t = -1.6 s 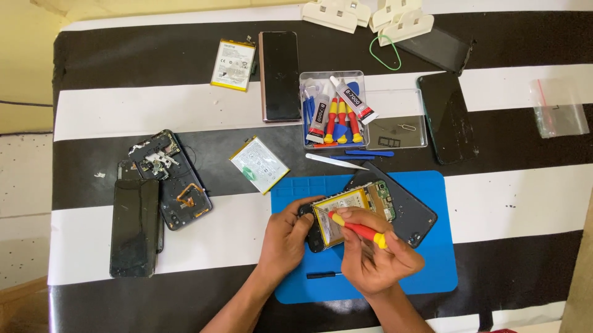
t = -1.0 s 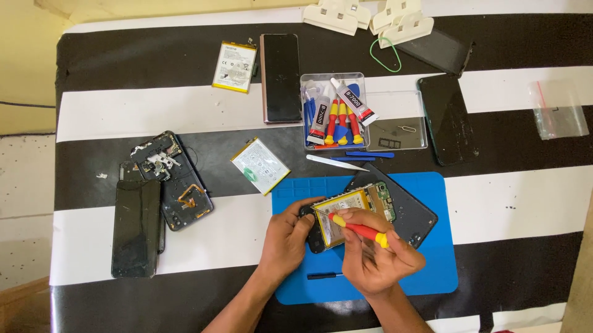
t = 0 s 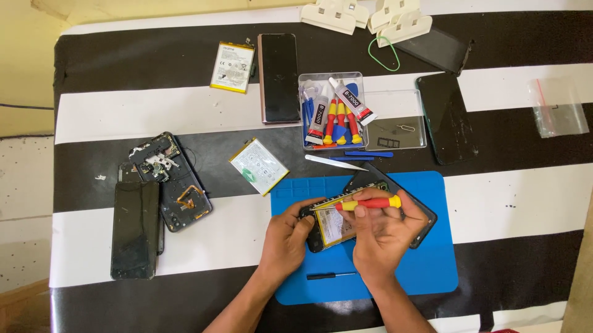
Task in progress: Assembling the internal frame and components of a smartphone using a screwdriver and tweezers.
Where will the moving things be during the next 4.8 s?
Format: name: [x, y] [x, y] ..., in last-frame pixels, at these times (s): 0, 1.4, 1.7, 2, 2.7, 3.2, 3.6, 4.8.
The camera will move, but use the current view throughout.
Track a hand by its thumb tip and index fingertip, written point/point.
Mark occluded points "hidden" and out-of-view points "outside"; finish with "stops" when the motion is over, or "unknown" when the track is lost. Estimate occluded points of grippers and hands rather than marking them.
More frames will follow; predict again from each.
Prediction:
red and yellow screwdriver: [359, 204] [362, 201] [362, 201] [363, 200] [367, 197] [354, 179] stops
right hand: [359, 211]/[396, 194] [366, 203]/[397, 186] [366, 202]/[398, 186] [367, 201]/[397, 185] [371, 195]/[407, 173] [352, 178]/[379, 148] [350, 177]/[377, 148] [354, 182]/[386, 159]

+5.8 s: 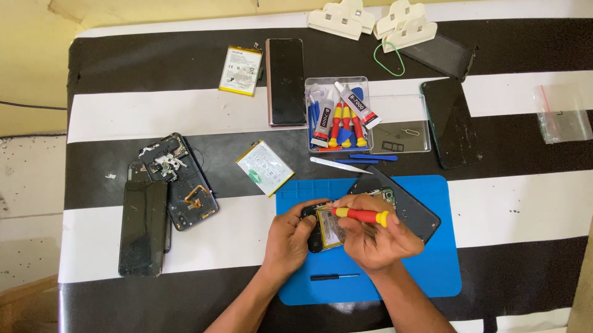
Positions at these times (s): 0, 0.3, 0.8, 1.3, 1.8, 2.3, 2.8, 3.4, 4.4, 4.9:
red and yellow screwdriver: [355, 215] [356, 210] [358, 205] [347, 215] [337, 211] [333, 207] [328, 203] [326, 205] [318, 204] [317, 200]
right hand: [345, 220]/[387, 223] [339, 215]/[390, 211] [348, 209]/[390, 205] [338, 224]/[382, 216] [323, 223]/[356, 211] [339, 214]/[344, 202] [320, 220]/[340, 201] [315, 220]/[335, 204] [316, 211]/[313, 198] [314, 204]/[310, 189]

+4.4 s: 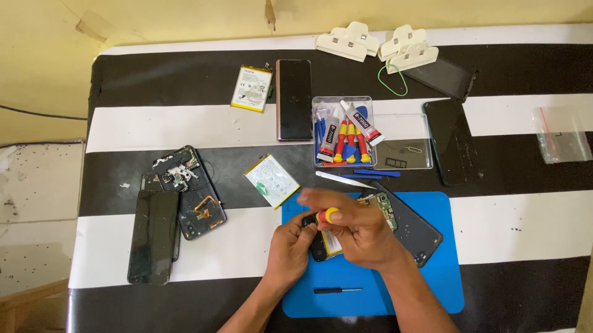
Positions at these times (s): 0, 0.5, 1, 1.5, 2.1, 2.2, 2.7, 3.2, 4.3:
opened smartphone with yellow-edged battery: [350, 227] [348, 226] [345, 223] [349, 226] [348, 225] [345, 224] [341, 213] [349, 204] [304, 208]
red and yellow screwdriver: [324, 216] [323, 213] [326, 217] [318, 217] [325, 218] [322, 219] [437, 195] [403, 192] [454, 209]
left hand: [314, 223]/[324, 211] [312, 222]/[321, 211] [311, 219]/[320, 214] [314, 225]/[301, 245] [313, 223]/[321, 214] [311, 222]/[319, 211] [307, 220]/[315, 201] [306, 232]/[313, 208] [325, 232]/[308, 192]
right hand: [322, 223]/[320, 211] [320, 217]/[316, 202] [316, 219]/[343, 220] [318, 224]/[322, 218] [322, 221]/[336, 220] [322, 222]/[336, 225] [420, 197]/[510, 174] [385, 189]/[384, 193] [448, 209]/[485, 195]

